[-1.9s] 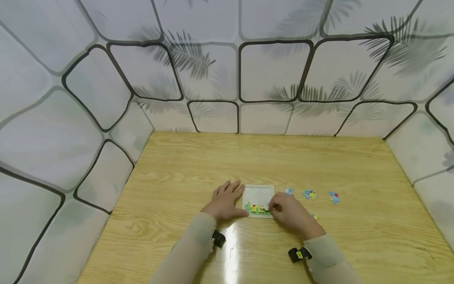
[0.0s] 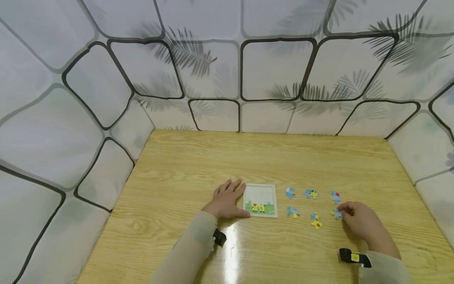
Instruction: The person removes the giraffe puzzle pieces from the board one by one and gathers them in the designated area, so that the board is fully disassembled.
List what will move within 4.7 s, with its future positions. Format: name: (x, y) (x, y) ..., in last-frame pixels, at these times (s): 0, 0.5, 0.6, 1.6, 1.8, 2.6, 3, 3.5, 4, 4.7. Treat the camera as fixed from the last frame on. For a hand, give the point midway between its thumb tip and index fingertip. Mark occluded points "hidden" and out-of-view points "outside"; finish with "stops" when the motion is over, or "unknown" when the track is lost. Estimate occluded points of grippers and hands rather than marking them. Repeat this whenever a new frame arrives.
green corner puzzle piece with yellow edge: (249, 207) (249, 207) (249, 207) (249, 207) (249, 207) (251, 204) (264, 203) (285, 224) (294, 239) hidden
right hand: (340, 211) (304, 206) (293, 208) (250, 205) (250, 205) (252, 201) (268, 200) (287, 218) (295, 234) (267, 219)

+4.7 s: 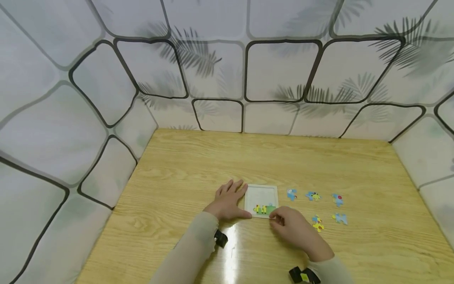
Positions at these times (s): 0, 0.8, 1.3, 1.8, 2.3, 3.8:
right hand: (269, 220) (253, 210) (253, 211) (254, 209) (255, 209) (269, 208)

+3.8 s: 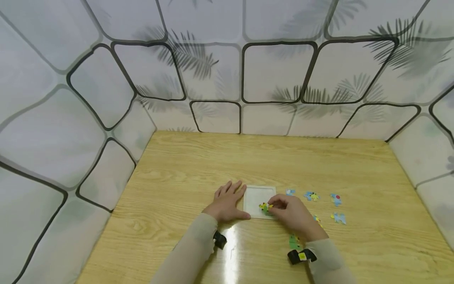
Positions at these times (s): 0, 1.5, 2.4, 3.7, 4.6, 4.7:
green puzzle piece with yellow giraffe legs: (265, 208) (318, 238) hidden hidden (318, 241) (318, 241)
green corner puzzle piece with blue tab: (270, 210) (270, 210) (270, 208) (271, 209) (298, 210) (307, 214)
right hand: (268, 208) (318, 235) (266, 207) (267, 209) (298, 206) (306, 208)

